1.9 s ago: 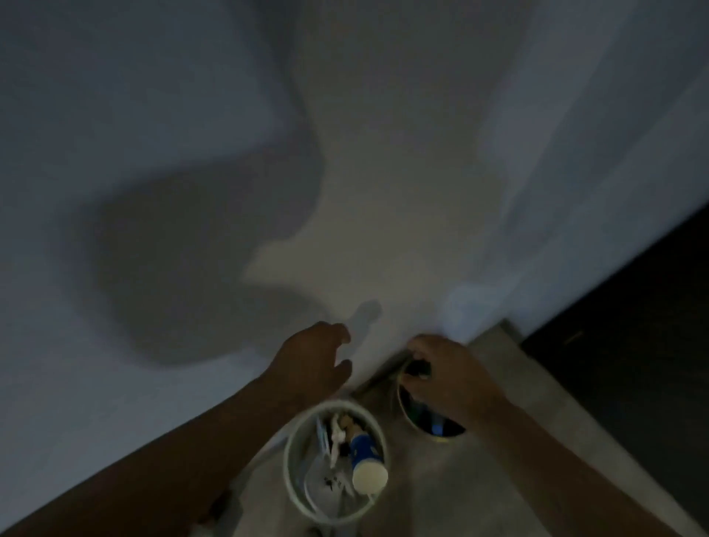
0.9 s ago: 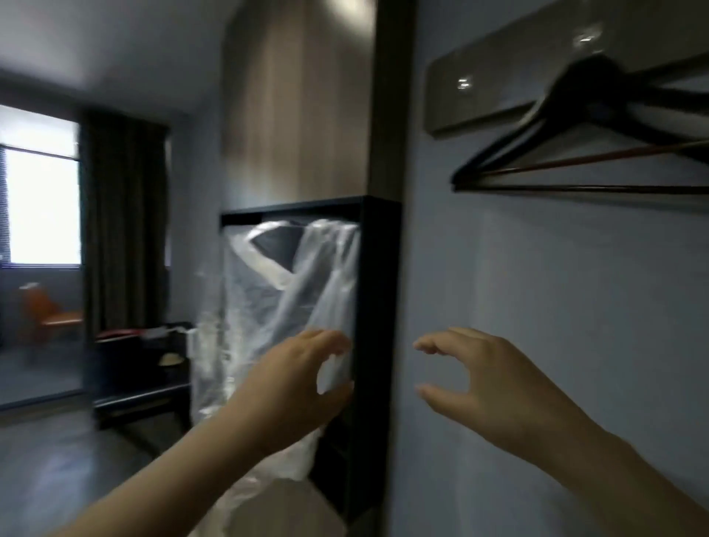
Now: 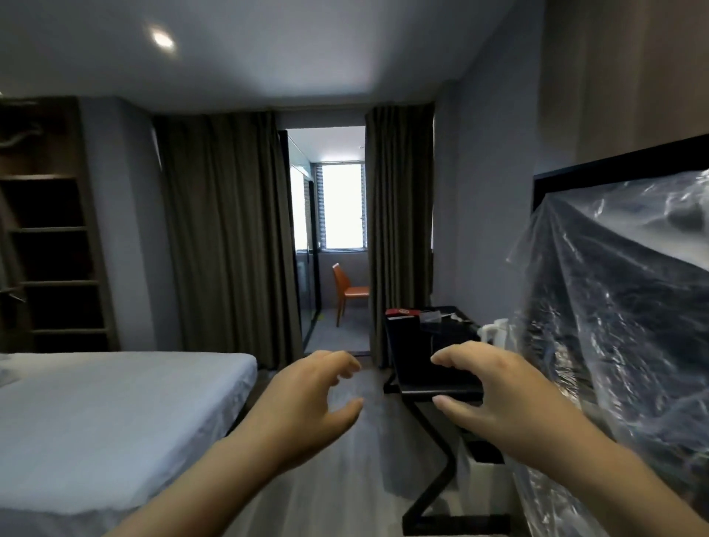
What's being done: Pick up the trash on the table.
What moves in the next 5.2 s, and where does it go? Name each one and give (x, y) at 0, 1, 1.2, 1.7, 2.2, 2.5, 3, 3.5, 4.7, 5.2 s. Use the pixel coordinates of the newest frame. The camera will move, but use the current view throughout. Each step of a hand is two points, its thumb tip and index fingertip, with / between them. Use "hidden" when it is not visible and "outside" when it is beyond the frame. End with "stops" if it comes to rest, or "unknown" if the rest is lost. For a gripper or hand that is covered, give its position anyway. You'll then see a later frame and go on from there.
green-label plastic water bottle: hidden (485, 334) (485, 334) (485, 334) (485, 334) (485, 334) (485, 334) (485, 334) (483, 335) (462, 312)
left hand: (369, 398)/(366, 363) (343, 302)/(347, 293) (350, 302)/(354, 294) (374, 290)/(377, 285) (385, 289)/(388, 285) (387, 283)/(390, 279) (406, 287)/(409, 284) (423, 298)/(427, 297) (435, 318)/(439, 316) (437, 304)/(439, 302)
right hand: (430, 396)/(422, 355) (370, 312)/(373, 302) (374, 311)/(378, 302) (395, 300)/(399, 295) (405, 295)/(408, 292) (403, 289)/(407, 287) (420, 290)/(425, 288) (440, 304)/(447, 304) (472, 331)/(483, 329) (461, 304)/(466, 304)

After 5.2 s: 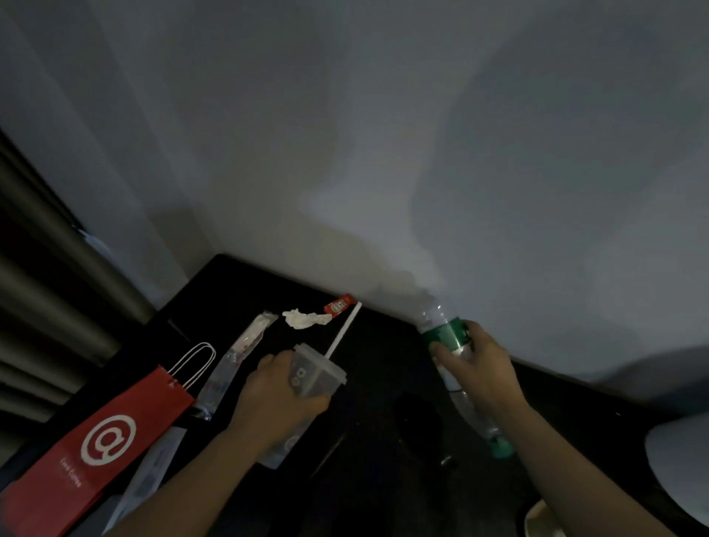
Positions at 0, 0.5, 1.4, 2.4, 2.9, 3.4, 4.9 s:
clear plastic cup with straw: (299, 401) (480, 319) hidden hidden hidden hidden hidden
green-label plastic water bottle: (463, 374) outside hidden hidden hidden hidden hidden
left hand: (328, 397)/(304, 368) (553, 290)/(488, 225) unknown
right hand: (432, 344)/(447, 330) outside unknown

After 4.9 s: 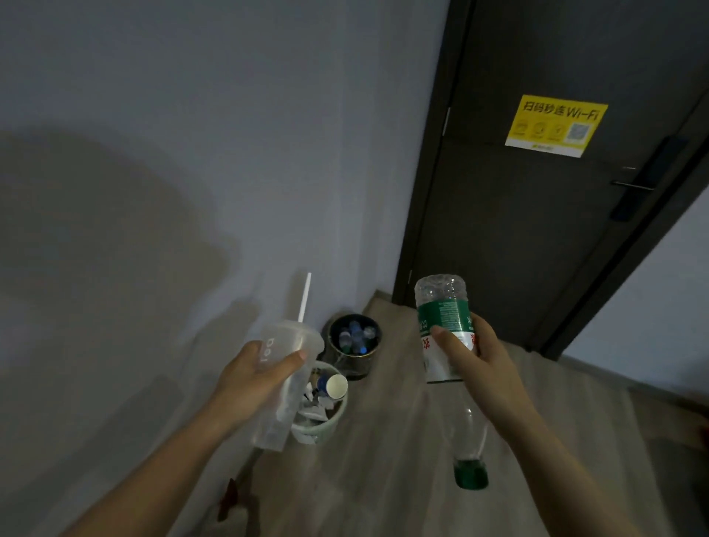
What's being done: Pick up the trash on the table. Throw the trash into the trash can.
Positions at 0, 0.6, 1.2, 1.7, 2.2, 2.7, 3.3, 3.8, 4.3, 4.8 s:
clear plastic cup with straw: (284, 385) (287, 334) (299, 357) (303, 366) (303, 351) (301, 365) hidden hidden hidden hidden
green-label plastic water bottle: (452, 376) (394, 289) (376, 313) (372, 346) (374, 333) (371, 344) (359, 301) hidden hidden hidden
left hand: (299, 347)/(278, 352) (304, 309)/(284, 318) (313, 340)/(287, 353) (309, 361)/(287, 369) (324, 346)/(316, 349) (327, 355)/(321, 356) (337, 282)/(326, 292) (312, 148)/(301, 136) (253, 44)/(224, 11) unknown
right hand: (436, 328)/(445, 314) (384, 268)/(389, 265) (364, 298)/(368, 300) (360, 330)/(366, 334) (363, 326)/(378, 325) (360, 334)/(370, 338) (362, 293)/(363, 287) (343, 134)/(334, 122) (297, 42)/(277, 17) unknown

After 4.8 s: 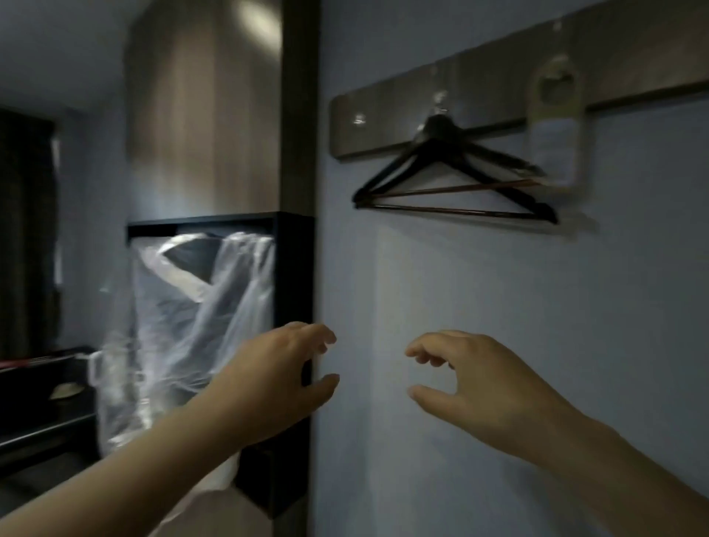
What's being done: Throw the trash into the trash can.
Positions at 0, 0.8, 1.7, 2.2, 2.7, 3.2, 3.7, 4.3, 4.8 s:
left hand: (343, 376)/(342, 337) outside outside outside outside outside outside outside outside
right hand: (404, 386)/(396, 348) outside outside outside outside outside outside outside outside/(5, 342)

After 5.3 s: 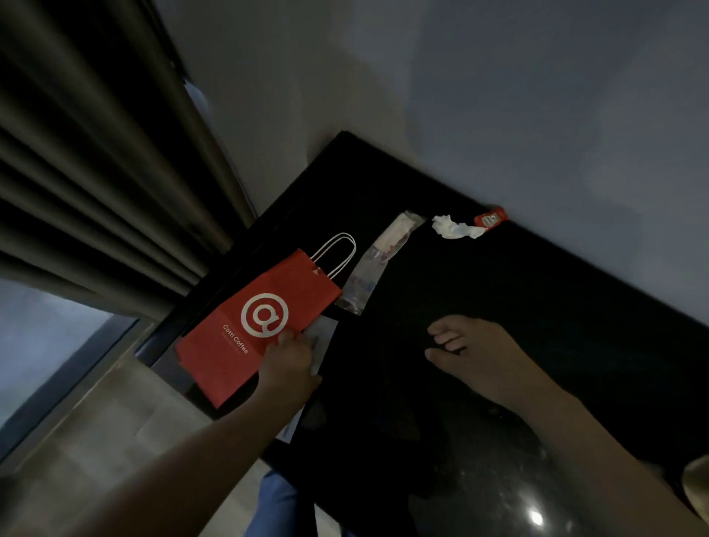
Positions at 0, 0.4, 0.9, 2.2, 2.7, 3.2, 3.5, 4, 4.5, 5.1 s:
red paper coffee bag: (257, 326) (257, 326) (255, 325) (361, 279) (378, 286) (393, 302) (379, 300) (417, 306) (586, 379) (593, 386)
flat white printed wrapper: (311, 371) (306, 355) (281, 319) (374, 271) (391, 276) (410, 294) (398, 291) (436, 296) (606, 374) (614, 385)
clear plastic cutlery wrapper: (379, 261) (379, 261) (379, 261) (417, 217) (412, 212) hidden hidden hidden hidden hidden
crumpled white tissue: (456, 228) (456, 228) (456, 228) (447, 230) (484, 289) (528, 358) (511, 316) (516, 329) outside outside
red ketchup packet: (491, 218) (491, 218) (491, 218) (501, 207) (516, 264) (524, 292) (524, 292) (544, 309) outside outside
brown cardboard cup holder: (698, 485) (698, 485) (698, 485) (698, 485) (698, 485) (698, 485) (698, 485) (698, 485) (698, 485) outside
left hand: (322, 372)/(311, 337) (313, 352)/(306, 329) (303, 337)/(268, 267) (387, 264)/(352, 231) (404, 271)/(381, 248) (427, 294)/(412, 262) (414, 288)/(399, 259) (456, 295)/(437, 264) (624, 378)/(617, 342) (632, 390)/(633, 353)
right hand: (423, 353)/(424, 332) (413, 345)/(417, 327) (411, 330)/(415, 314) (452, 215)/(486, 207) (494, 282)/(506, 273) (548, 357)/(550, 345) (535, 313)/(551, 301) (537, 319)/(545, 313) outside outside

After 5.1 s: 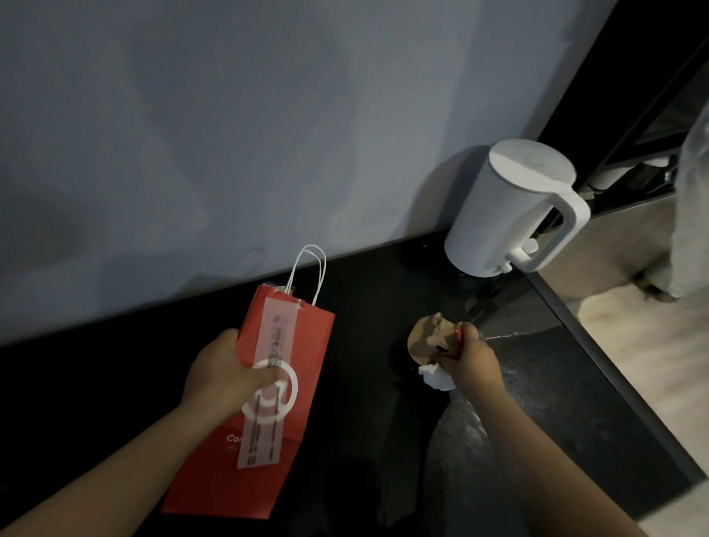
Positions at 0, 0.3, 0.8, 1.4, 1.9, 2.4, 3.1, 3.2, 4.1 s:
red paper coffee bag: (254, 401) (301, 412) outside outside outside outside outside outside outside
flat white printed wrapper: (269, 383) (316, 394) outside outside outside outside outside outside outside
crumpled white tissue: (436, 378) (489, 418) outside outside outside outside outside outside outside
red ketchup packet: (459, 339) (544, 385) outside hidden outside outside outside outside outside
brown cardboard cup holder: (433, 339) (499, 367) outside hidden outside outside outside outside outside
left hand: (284, 373)/(262, 348) (333, 384)/(311, 354) outside outside outside outside outside outside outside
right hand: (440, 353)/(454, 329) (497, 393)/(528, 359) outside unknown

